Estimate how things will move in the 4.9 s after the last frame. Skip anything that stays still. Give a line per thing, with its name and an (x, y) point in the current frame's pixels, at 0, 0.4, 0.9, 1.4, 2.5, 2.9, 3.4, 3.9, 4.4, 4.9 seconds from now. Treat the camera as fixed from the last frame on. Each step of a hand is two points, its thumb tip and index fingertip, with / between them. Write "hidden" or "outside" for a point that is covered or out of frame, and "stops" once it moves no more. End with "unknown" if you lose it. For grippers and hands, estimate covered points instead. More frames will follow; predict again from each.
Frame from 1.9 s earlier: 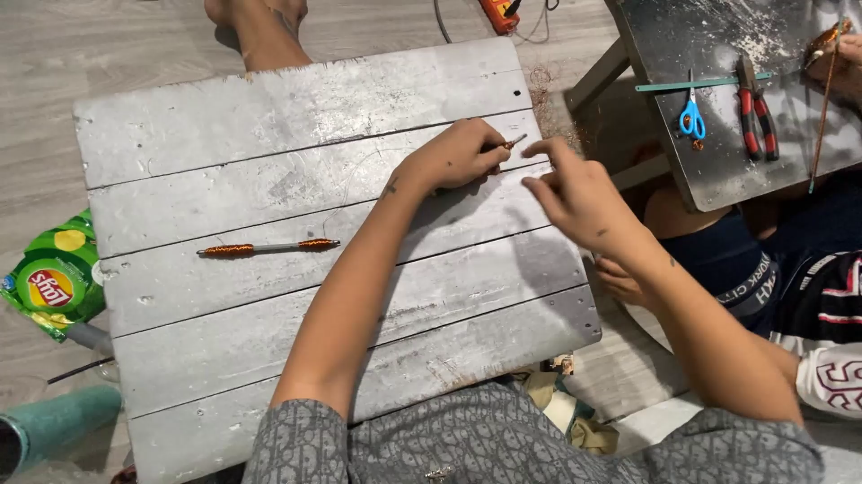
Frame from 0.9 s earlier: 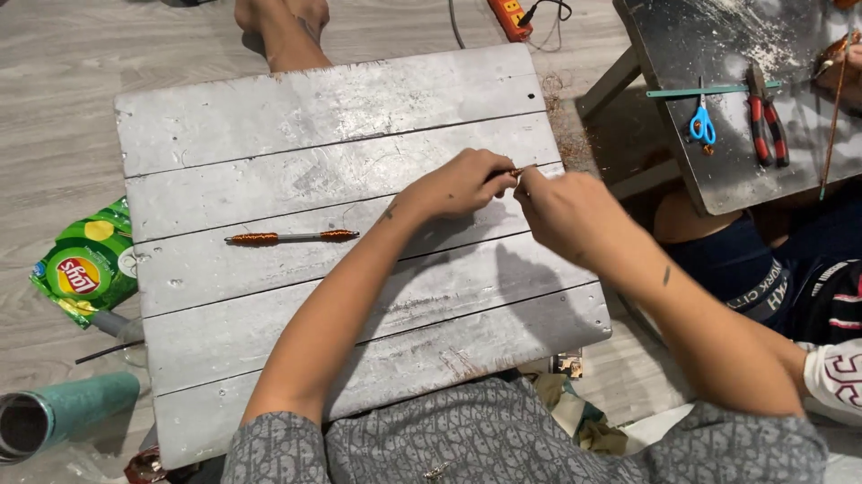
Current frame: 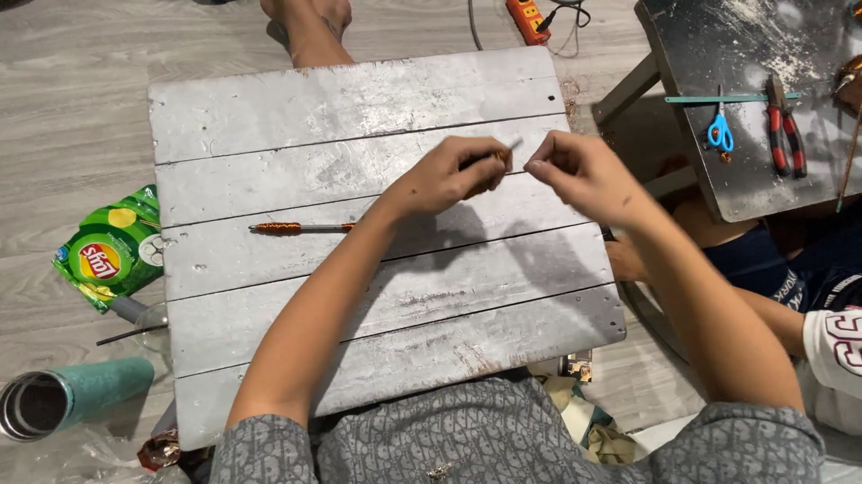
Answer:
thick copper-wire bobbin on a metal shaft: (485, 161) (493, 170) hidden hidden (495, 169) (495, 213) (494, 214) (498, 219) (488, 197) (491, 200)
left hand: (502, 161)/(508, 181) (511, 175)/(504, 195) (497, 208)/(494, 222) (503, 210)/(498, 227) (499, 172)/(504, 188) (502, 218)/(492, 233) (498, 218)/(487, 236) (503, 218)/(489, 242) (494, 202)/(481, 221) (494, 201)/(484, 224)
right hand: (536, 171)/(533, 170) (522, 191)/(518, 187) (516, 198)/(512, 196) (517, 187)/(513, 187) (528, 200)/(525, 195) (533, 187)/(529, 187) (533, 182)/(518, 189) (533, 196)/(519, 206) (540, 216)/(513, 213) (521, 244)/(510, 240)

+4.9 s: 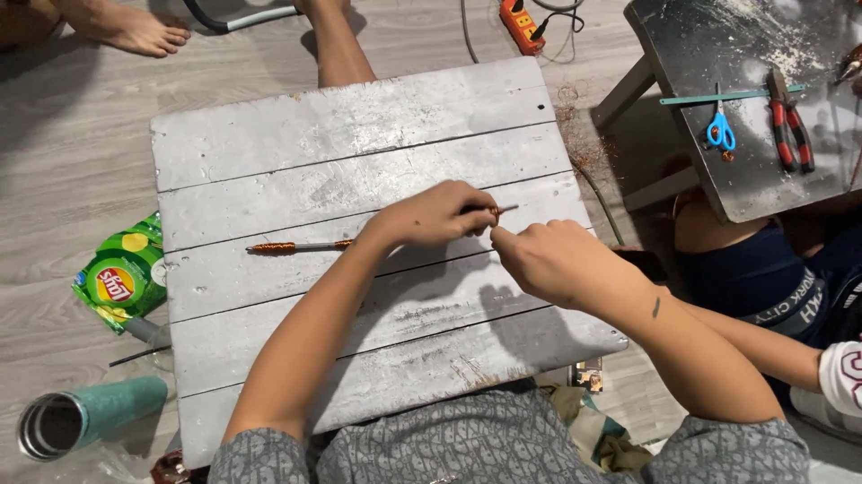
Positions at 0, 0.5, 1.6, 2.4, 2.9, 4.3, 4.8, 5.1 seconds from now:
thick copper-wire bobbin on a metal shaft: (485, 212) hidden (477, 228) (453, 230) (446, 232) (433, 170) (454, 202) (436, 169)
left hand: (488, 213)/(480, 236) (488, 225)/(479, 246) (486, 229)/(473, 251) (486, 206)/(474, 231) (477, 215)/(480, 232) (449, 134)/(457, 159) (485, 170)/(482, 193) (453, 131)/(460, 151)
right hand: (518, 255)/(508, 252) (492, 235)/(510, 248) (509, 196)/(510, 202) (490, 181)/(483, 186) (503, 182)/(484, 182) (502, 149)/(501, 171) (482, 178)/(498, 182) (502, 161)/(487, 160)

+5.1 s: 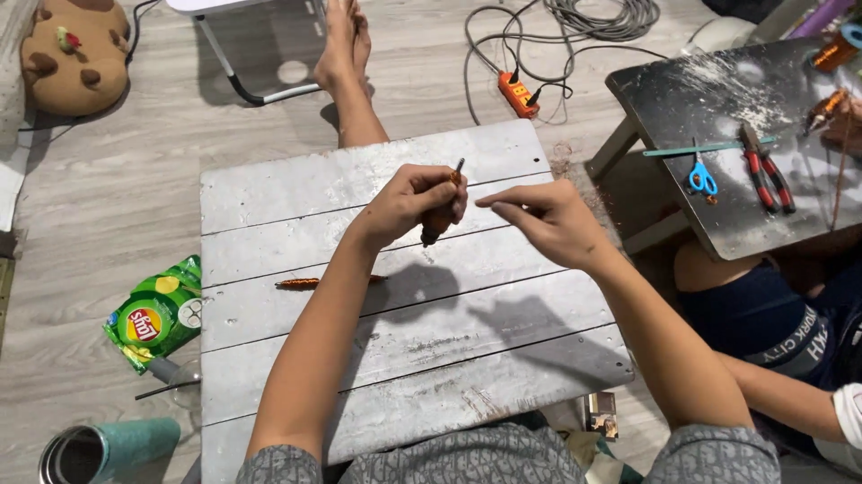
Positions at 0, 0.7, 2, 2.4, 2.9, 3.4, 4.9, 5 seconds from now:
thick copper-wire bobbin on a metal shaft: (440, 212) (440, 233) (477, 281) (471, 242) (481, 280) (476, 270) (484, 273) (482, 271)
left hand: (456, 180)/(461, 198) (463, 209)/(463, 226) (511, 274)/(494, 291) (489, 236)/(490, 251) (504, 281)/(497, 295) (506, 253)/(499, 274) (512, 251)/(510, 270) (512, 249)/(511, 268)
right hand: (498, 205)/(485, 205) (490, 229)/(480, 234) (519, 235)/(519, 231) (513, 264)/(505, 259) (523, 237)/(520, 248) (521, 258)/(519, 268) (527, 252)/(521, 252) (529, 253)/(520, 250)

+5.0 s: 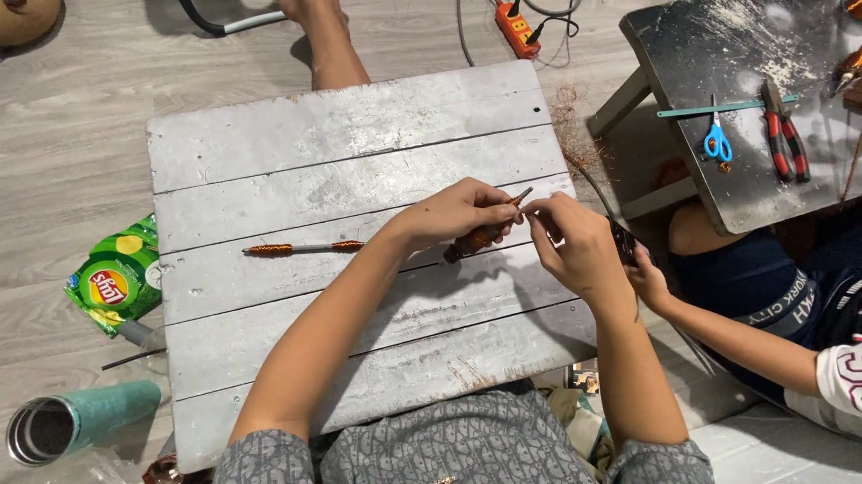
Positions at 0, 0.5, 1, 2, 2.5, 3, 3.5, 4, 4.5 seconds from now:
left hand: (515, 211)/(513, 232) (516, 224)/(511, 249) (513, 237)/(505, 258) (508, 202)/(506, 225) (521, 215)/(512, 240) (517, 203)/(513, 227) (513, 205)/(513, 227) (523, 222)/(510, 246) (524, 222)/(513, 243)
right hand: (533, 215)/(523, 213) (529, 216)/(521, 215) (536, 206)/(535, 212) (519, 202)/(519, 202) (530, 206)/(522, 184) (526, 203)/(521, 184) (529, 197)/(527, 180) (526, 218)/(516, 190) (529, 216)/(522, 183)

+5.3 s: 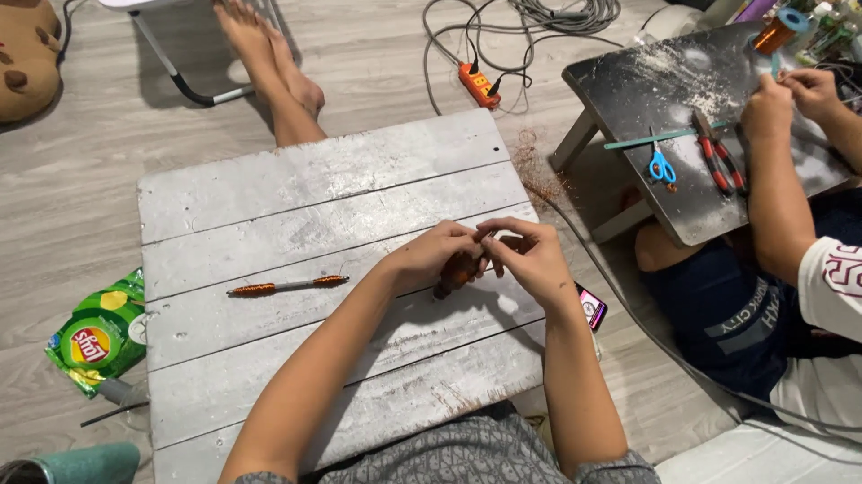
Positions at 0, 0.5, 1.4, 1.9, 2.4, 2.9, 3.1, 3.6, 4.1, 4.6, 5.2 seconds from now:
thick copper-wire bobbin on a metal shaft: (461, 268) (460, 275) (442, 281) (434, 286) stops
left hand: (481, 250)/(477, 267) (485, 244)/(483, 263) (306, 313)/(305, 280) (326, 289)/(325, 278) (329, 295)/(326, 287) (323, 291)/(316, 284) (313, 276)/(304, 276) (294, 255)/(296, 245) (295, 254)/(302, 250) (311, 275)/(318, 269) (318, 268)/(316, 261)
right hand: (485, 242)/(480, 230) (487, 232)/(478, 220) (484, 234)/(465, 227) (355, 273)/(343, 258) (343, 256)/(333, 254) (326, 285)/(296, 277) (317, 288)/(296, 267) (314, 263)/(310, 258) (323, 265)/(316, 262) (333, 261)/(328, 262) (333, 272)/(333, 270)

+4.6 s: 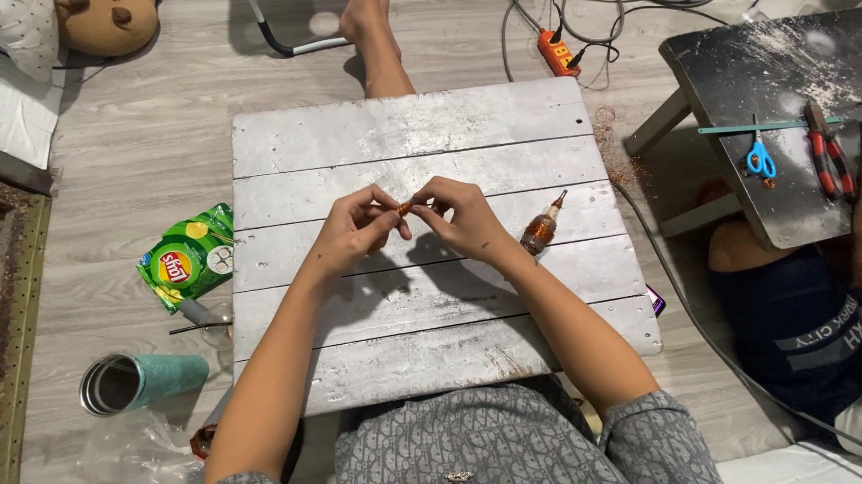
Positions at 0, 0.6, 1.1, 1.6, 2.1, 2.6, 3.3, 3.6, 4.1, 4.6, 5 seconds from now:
thick copper-wire bobbin on a metal shaft: (540, 230) (540, 230) (540, 230) (540, 230) (540, 230) (540, 230) (540, 230) (540, 230) (540, 230) (501, 245) (507, 250)
thin metal rod with copper coils at both ends: (377, 229) (378, 220) (376, 244) (354, 224) (372, 253) (349, 217) (363, 216) (385, 257) (384, 238) (382, 231) (384, 229)
left hand: (397, 216)/(403, 212) (400, 212)/(397, 206) (408, 236)/(406, 237) (378, 217)/(375, 215) (404, 260)/(397, 258) (377, 209)/(371, 209) (389, 211)/(386, 208) (416, 258)/(411, 259) (413, 228)/(408, 225) (410, 211)/(404, 219) (408, 210)/(402, 222)
right hand: (416, 207)/(412, 206) (415, 217)/(415, 215) (420, 211)/(419, 210) (410, 220)/(408, 221) (419, 224)/(413, 221) (414, 227)/(401, 228) (414, 220)/(408, 224) (430, 222)/(421, 227) (430, 225)/(428, 233) (494, 273)/(486, 229) (506, 277)/(502, 241)

